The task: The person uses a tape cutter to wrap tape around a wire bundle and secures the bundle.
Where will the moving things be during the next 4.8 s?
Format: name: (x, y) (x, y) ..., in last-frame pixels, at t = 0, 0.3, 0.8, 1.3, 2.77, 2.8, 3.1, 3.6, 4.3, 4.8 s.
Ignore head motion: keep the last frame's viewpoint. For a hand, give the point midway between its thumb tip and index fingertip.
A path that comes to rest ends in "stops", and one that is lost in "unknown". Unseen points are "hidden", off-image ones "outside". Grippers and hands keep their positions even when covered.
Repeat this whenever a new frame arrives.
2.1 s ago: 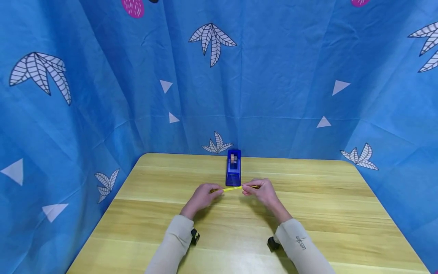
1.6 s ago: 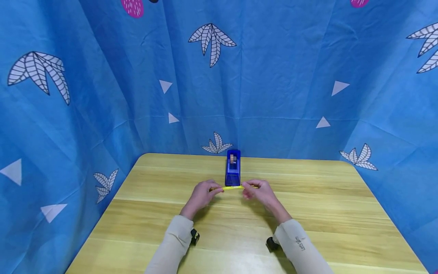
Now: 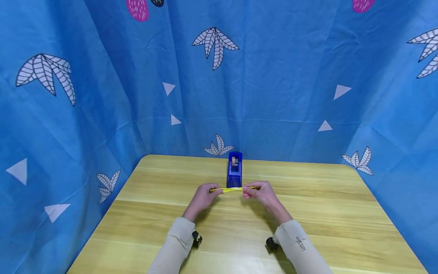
right hand: (245, 187) (245, 185) (245, 185) (246, 185) (245, 185) (245, 185) (244, 183) (244, 182) (246, 176) (244, 182)

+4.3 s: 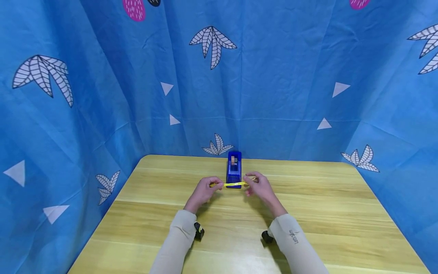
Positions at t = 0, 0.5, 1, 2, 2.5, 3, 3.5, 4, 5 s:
left hand: (225, 184) (225, 184) (224, 183) (223, 183) (225, 181) (228, 183) (228, 182) (228, 182) (234, 176)

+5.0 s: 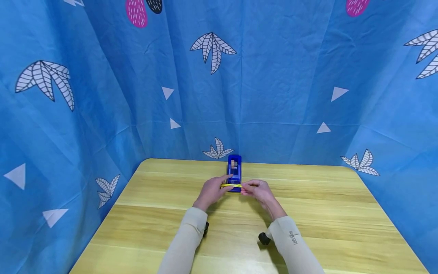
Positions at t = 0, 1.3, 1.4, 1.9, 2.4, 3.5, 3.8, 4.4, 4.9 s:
right hand: (243, 184) (234, 183) (234, 183) (235, 183) (234, 183) (234, 185) stops

